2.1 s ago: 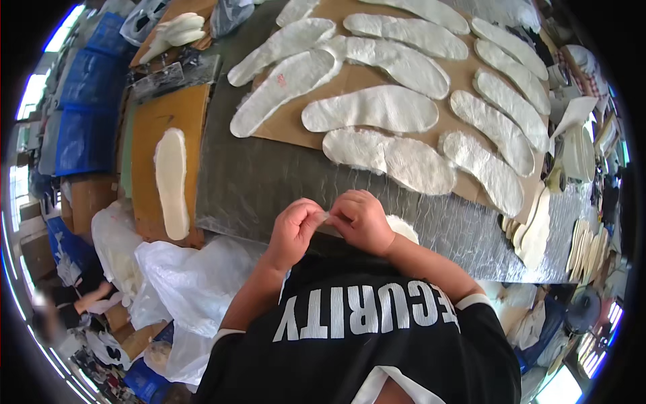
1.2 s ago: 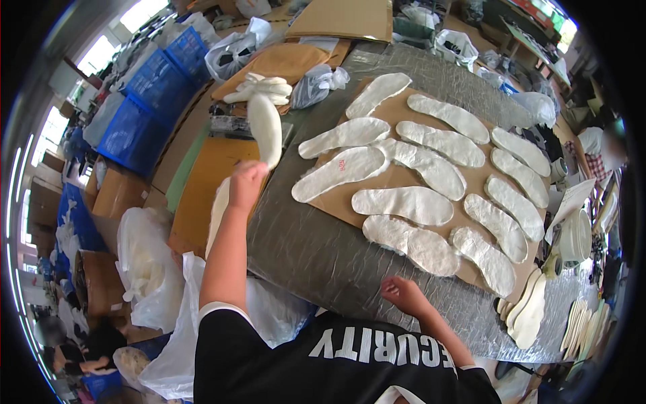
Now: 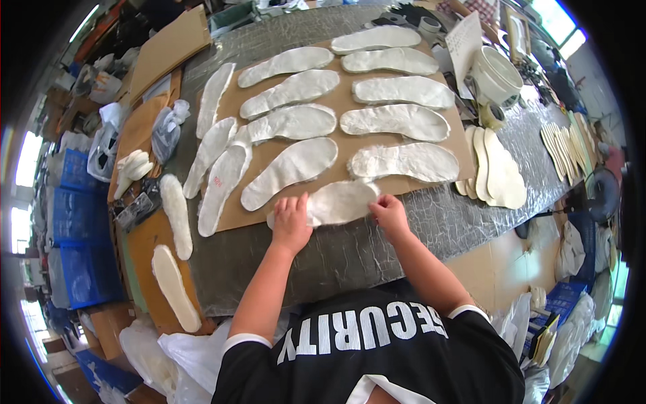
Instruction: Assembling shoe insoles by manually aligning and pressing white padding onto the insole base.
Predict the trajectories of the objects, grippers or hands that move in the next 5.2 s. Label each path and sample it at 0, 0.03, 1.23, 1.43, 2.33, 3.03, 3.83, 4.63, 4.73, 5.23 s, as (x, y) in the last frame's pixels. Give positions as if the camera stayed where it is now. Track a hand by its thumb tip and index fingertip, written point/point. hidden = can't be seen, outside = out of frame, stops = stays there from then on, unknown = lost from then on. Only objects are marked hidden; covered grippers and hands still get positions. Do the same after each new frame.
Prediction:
white fleece padding piece: (325, 205) (327, 208) (408, 251) (410, 250) (429, 233) (418, 237) stops
cream insole base: (497, 166) (497, 166) (497, 166) (497, 166) (493, 165) (528, 174) (433, 238) (415, 238) stops
white fleece padding piece: (404, 162) (404, 162) (354, 162) (375, 162) stops
left hand: (312, 225)/(306, 195) (311, 231)/(305, 200) (273, 172)/(271, 167) (262, 163)/(257, 153) (419, 233)/(425, 227) (477, 184)/(474, 189) (421, 277)/(409, 242) (418, 268)/(408, 237) stops
right hand: (371, 204)/(377, 204) (370, 210)/(375, 209) (430, 252)/(435, 243) (434, 247)/(436, 244) (482, 183)/(483, 189) (515, 192)/(512, 184) (449, 234)/(439, 225) (447, 236)/(435, 228) stops

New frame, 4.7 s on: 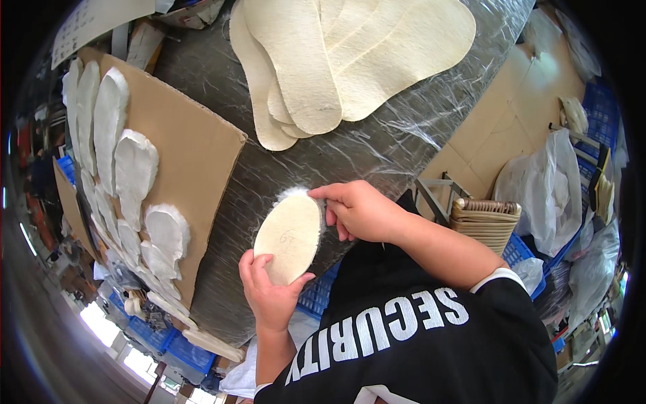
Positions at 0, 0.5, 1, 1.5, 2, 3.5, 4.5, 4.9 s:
left hand: (313, 276)/(268, 258) (311, 275)/(267, 257) (310, 275)/(268, 255) (309, 275)/(268, 255) (306, 273)/(269, 252) (300, 272)/(268, 245) (305, 266)/(273, 240) (305, 265)/(274, 240)
right hand: (331, 206)/(310, 199) (332, 208)/(309, 200) (331, 207)/(312, 203) (339, 244)/(327, 236) (336, 277)/(315, 260) (322, 250)/(328, 238) (323, 235)/(320, 241) (323, 235)/(323, 241)

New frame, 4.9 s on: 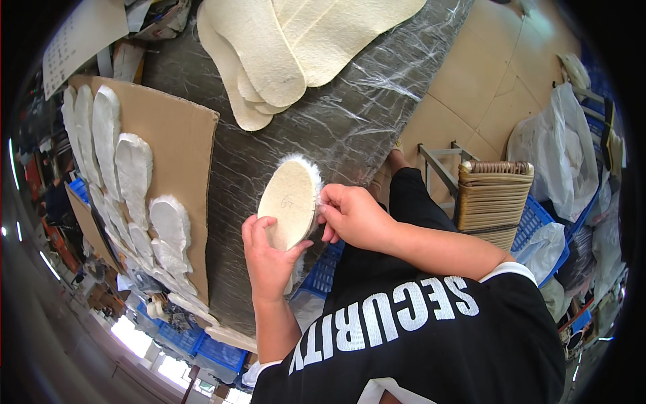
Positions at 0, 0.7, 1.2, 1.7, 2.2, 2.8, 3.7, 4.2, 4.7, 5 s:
white fleece padding piece: (302, 220) (306, 222) (309, 221) (302, 212) (313, 228) (315, 239) (304, 205) (295, 209) (273, 219) (278, 221)
cream insole base: (286, 212) (287, 214) (289, 213) (315, 236) (322, 241) (321, 251) (314, 219) (310, 227) (295, 235) (299, 246)
left hand: (307, 245)/(272, 222) (309, 249)/(273, 223) (313, 248)/(276, 223) (323, 256)/(299, 240) (348, 271)/(320, 248) (329, 268)/(303, 249) (254, 249)/(257, 244) (280, 234)/(284, 234) (263, 239)/(281, 234) (263, 229)/(281, 228)
right hand: (318, 210)/(319, 216) (317, 215)/(318, 218) (319, 215)/(317, 202) (344, 233)/(337, 190) (365, 228)/(346, 197) (373, 239)/(349, 223) (338, 232)/(302, 212) (327, 248)/(278, 243) (321, 248)/(263, 229) (329, 260)/(274, 261)

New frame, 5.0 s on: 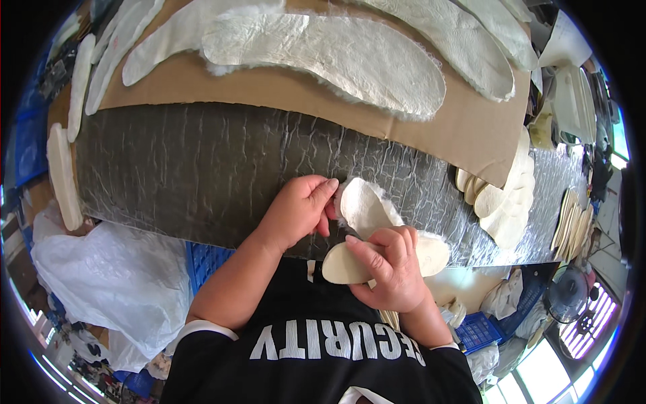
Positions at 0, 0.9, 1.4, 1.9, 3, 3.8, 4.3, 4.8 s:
white fleece padding piece: (384, 216) (393, 206) (382, 204) (385, 213) (386, 218) stops
cream insole base: (387, 257) (398, 244) (405, 231) (408, 233) (399, 230) stops
left hand: (334, 183)/(338, 202) (333, 171)/(338, 173) (317, 176)/(323, 182) (314, 203)/(316, 208) (333, 208)/(341, 209) (337, 210)/(343, 208) (336, 210)/(342, 209) (337, 216)/(342, 214)
right hand: (358, 277)/(351, 238) (365, 264)/(362, 232) (360, 253)/(375, 213) (356, 259)/(374, 218) (356, 254)/(369, 202) stops

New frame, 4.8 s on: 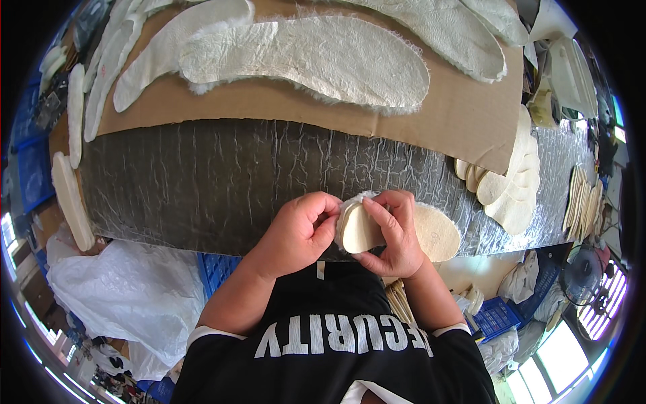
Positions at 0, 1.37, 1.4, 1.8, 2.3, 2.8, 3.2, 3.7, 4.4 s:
white fleece padding piece: (384, 217) (384, 216) (384, 216) (383, 216) (373, 214) (366, 226) (366, 237) (361, 239) (368, 227)
cream insole base: (398, 228) (398, 230) (398, 230) (397, 230) (378, 230) (374, 239) (375, 245) (362, 250) (362, 243)
left hand: (335, 217)/(340, 214) (337, 217)/(337, 222) (337, 217)/(337, 222) (338, 224)/(338, 227) (322, 250)/(312, 229) (333, 253)/(332, 217) (331, 256)/(333, 238) (313, 248)/(318, 241) (332, 214)/(321, 203)
right hand: (355, 253)/(363, 201) (356, 256)/(359, 209) (356, 256)/(359, 209) (352, 253)/(356, 209) (361, 244)/(381, 186) (356, 244)/(361, 217) (356, 259)/(362, 219) (379, 270)/(380, 235) (372, 291)/(367, 201)

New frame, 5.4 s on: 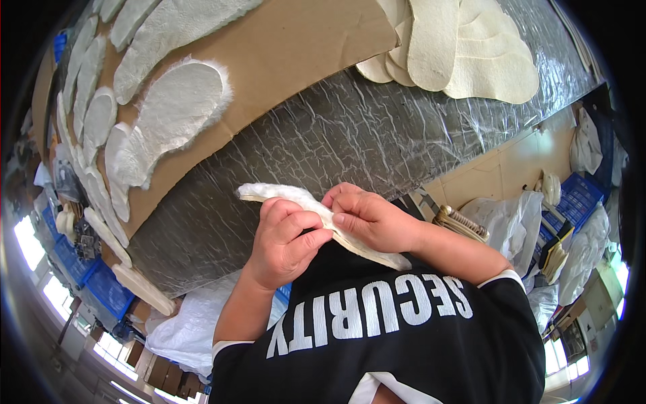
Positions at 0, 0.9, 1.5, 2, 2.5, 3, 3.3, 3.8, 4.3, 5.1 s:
white fleece padding piece: (322, 215) (327, 220) (329, 247) (324, 213) (340, 193) (334, 197) (327, 199) (338, 203) (329, 210) (357, 269)
cream insole base: (324, 227) (329, 231) (330, 256) (335, 214) (350, 189) (344, 193) (339, 194) (349, 193) (335, 196) (362, 255)
left hand: (323, 240)/(327, 236) (327, 241)/(325, 236) (326, 261)/(318, 244) (323, 215)/(322, 217) (347, 193)/(342, 199) (325, 190)/(327, 202) (326, 190)/(329, 203) (322, 205)/(314, 177) (292, 209)/(286, 183) (327, 256)/(336, 261)
right hand: (334, 219)/(339, 226) (332, 223)/(332, 235) (359, 269)/(362, 250) (351, 207)/(358, 153) (361, 209)/(331, 142) (353, 196)/(321, 153) (339, 205)/(315, 151) (348, 236)/(310, 171) (361, 239)/(299, 195) (346, 231)/(323, 247)

